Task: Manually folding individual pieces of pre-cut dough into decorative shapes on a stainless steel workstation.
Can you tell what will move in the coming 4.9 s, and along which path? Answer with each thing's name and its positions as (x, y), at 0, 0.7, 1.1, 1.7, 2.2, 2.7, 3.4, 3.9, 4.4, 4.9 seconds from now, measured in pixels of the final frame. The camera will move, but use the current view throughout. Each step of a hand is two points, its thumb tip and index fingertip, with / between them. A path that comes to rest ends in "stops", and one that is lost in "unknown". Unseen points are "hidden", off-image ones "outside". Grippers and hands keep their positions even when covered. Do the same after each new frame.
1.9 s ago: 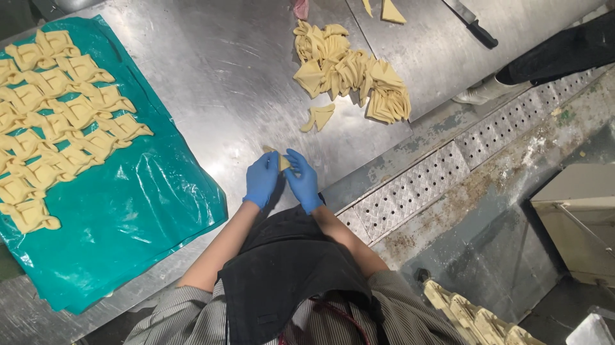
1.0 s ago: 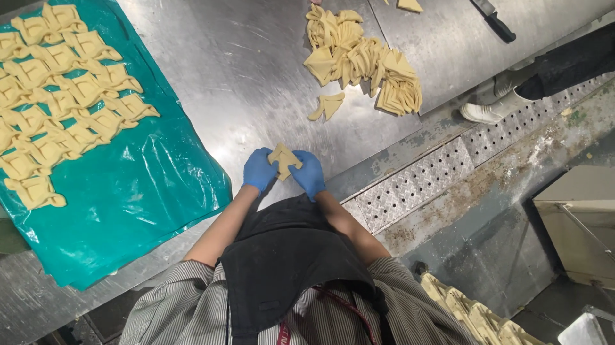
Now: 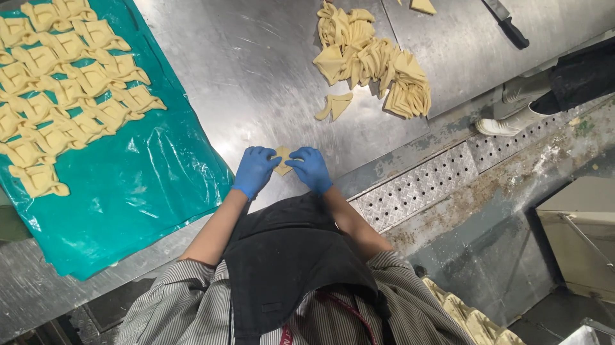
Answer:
pale yellow dough piece: (283, 160) (283, 159) (285, 157) (288, 157) (291, 160) (212, 151) (87, 172) (78, 167) stops
pale yellow dough piece: (336, 105) (336, 105) (336, 105) (336, 105) (336, 105) (336, 105) (336, 105) (336, 105) (335, 111) (342, 125)
left hand: (274, 164)/(280, 160) (282, 176)/(280, 170) (285, 159)/(282, 156) (280, 147)/(280, 145) (286, 154)/(285, 147) (199, 152)/(204, 144) (73, 167)/(65, 169) (100, 142)/(84, 136) (281, 166)/(280, 156) (288, 146)/(290, 139)
right hand: (292, 165)/(286, 162) (291, 172)/(290, 167) (291, 158)/(291, 155) (283, 165)/(293, 146) (293, 162)/(306, 140) (296, 162)/(302, 145) (292, 165)/(298, 149) (322, 137)/(330, 128) (333, 109)/(346, 99) (351, 126)/(352, 118)

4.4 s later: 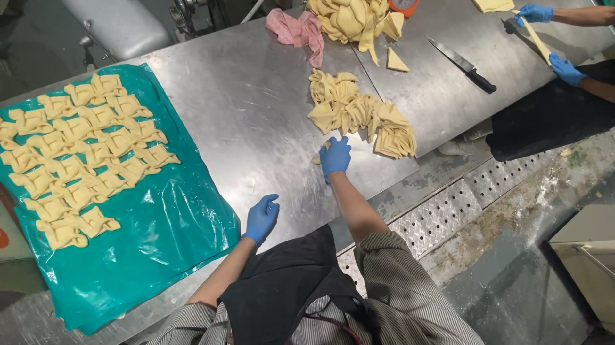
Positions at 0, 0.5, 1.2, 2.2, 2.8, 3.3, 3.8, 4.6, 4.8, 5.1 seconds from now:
pale yellow dough piece: (324, 151) (332, 163) (292, 195) stops
left hand: (278, 206)/(276, 197) (283, 186)/(285, 180) (290, 194)/(290, 190) (274, 188)/(278, 187) (277, 193)/(272, 184) (284, 184)/(283, 180) (283, 205)/(287, 201) (284, 210)/(286, 204) (289, 206)/(288, 202) (285, 186)/(283, 185)
right hand: (322, 150)/(332, 140) (340, 163)/(340, 156) (296, 194)/(293, 190) (305, 191)/(302, 189) (292, 197)/(299, 183) (294, 186)/(296, 179) (301, 208)/(292, 200) (292, 211)/(291, 203) (292, 204)/(291, 198) (289, 187)/(288, 182)

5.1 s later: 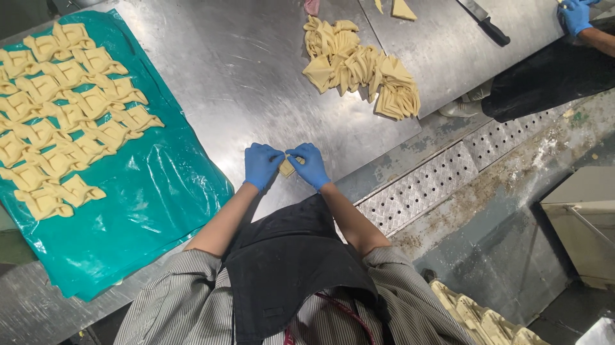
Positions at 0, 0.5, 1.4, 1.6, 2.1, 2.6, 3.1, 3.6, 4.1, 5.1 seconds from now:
pale yellow dough piece: (287, 165) (288, 164) (292, 165) (291, 167) (240, 158) (113, 177) (104, 179) (102, 170) stops
left hand: (283, 157)/(282, 156) (283, 159)/(286, 155) (289, 159)/(288, 146) (287, 162)/(288, 153) (234, 161)/(235, 151) (108, 182)/(94, 178) (99, 185)/(76, 183) (264, 164)/(260, 162) (283, 174)/(276, 180) (283, 173)/(276, 178)
right hand: (288, 158)/(287, 153) (290, 156)/(290, 151) (308, 158)/(313, 141) (307, 158)/(310, 143) (311, 163)/(310, 152) (304, 167)/(304, 155) (303, 168)/(303, 156) (305, 159)/(309, 148) (338, 84)/(341, 73) (322, 97)/(332, 85)

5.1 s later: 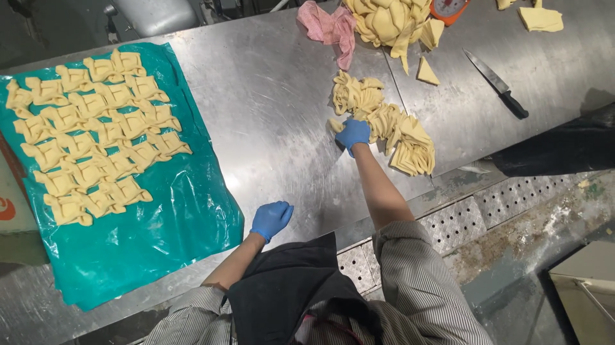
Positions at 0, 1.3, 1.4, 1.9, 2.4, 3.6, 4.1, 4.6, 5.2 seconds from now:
pale yellow dough piece: (337, 127) (296, 201) (293, 200) (292, 192) (291, 192) (294, 194) (293, 195) (295, 193) (300, 191)
left hand: (292, 208)/(285, 212) (290, 197)/(284, 188) (284, 200)/(278, 192) (281, 195)/(276, 189) (281, 194)/(286, 191) (290, 213)/(293, 203) (290, 215)/(289, 209) (293, 212)/(292, 207) (296, 181)/(296, 180)
right hand: (336, 137)/(346, 127) (307, 198)/(312, 191) (302, 200)/(305, 193) (301, 191)/(302, 181) (300, 195)/(294, 191) (302, 210)/(298, 200) (300, 213)/(299, 208) (300, 213)/(299, 209) (303, 184)/(304, 177)

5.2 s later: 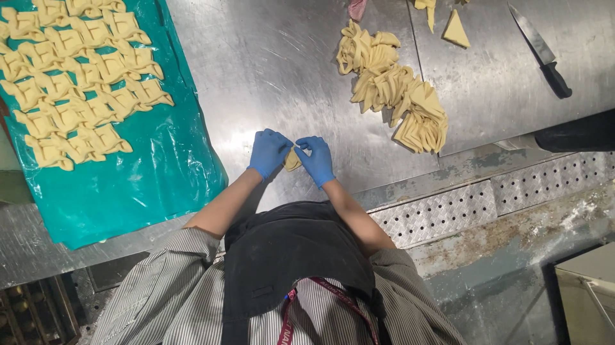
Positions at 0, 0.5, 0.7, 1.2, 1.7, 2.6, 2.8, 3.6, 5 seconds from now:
pale yellow dough piece: (292, 158) (296, 159) (297, 159) (298, 158) (294, 156) (293, 156) (294, 156) (296, 160) (139, 139)
left hand: (289, 147)/(289, 146) (292, 153)/(291, 150) (293, 157)/(293, 148) (296, 143)/(296, 142) (293, 170)/(291, 166) (290, 175)/(290, 166) (291, 177)/(290, 166) (291, 168)/(290, 146) (129, 140)/(118, 129)
right hand: (297, 150)/(299, 144) (297, 173)/(295, 166) (299, 173)/(296, 168) (298, 175)/(293, 167) (303, 166)/(304, 158) (296, 155)/(301, 153) (297, 157)/(302, 152) (292, 164)/(295, 149) (308, 154)/(305, 145)

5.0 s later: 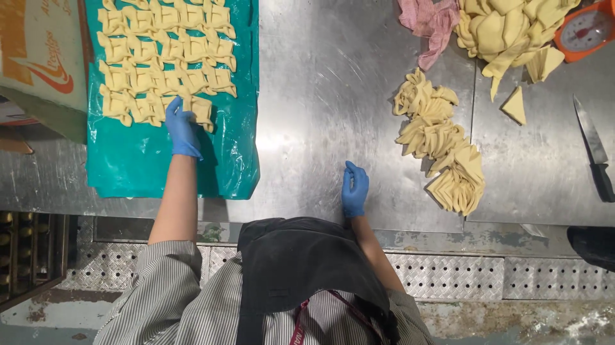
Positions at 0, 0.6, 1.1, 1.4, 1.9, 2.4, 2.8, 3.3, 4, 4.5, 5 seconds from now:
pale yellow dough piece: (199, 112) (197, 114) (196, 110) (212, 105) stops
pale yellow dough piece: (445, 95) (445, 95) (445, 95) (445, 95) (445, 95) (458, 101) (457, 104) (460, 95) (335, 148) (332, 158) (332, 162)
left hand: (187, 109)/(181, 97) (189, 110)/(178, 100) (183, 105)/(175, 95) (282, 142)/(284, 130) (309, 171)/(312, 165) (310, 173)/(313, 168) (310, 175)/(313, 169) (310, 174)/(313, 169) (330, 157)/(329, 152) (328, 161)/(329, 158) (321, 159)/(316, 147)
right hand: (346, 172)/(346, 163) (345, 174)/(345, 165) (345, 172)/(346, 163) (347, 169)/(350, 160) (420, 99)/(436, 89) (443, 94)/(445, 101) (433, 95)/(442, 97) (466, 97)/(467, 101) (337, 160)/(336, 155) (334, 162)/(334, 159) (338, 168)/(351, 157)

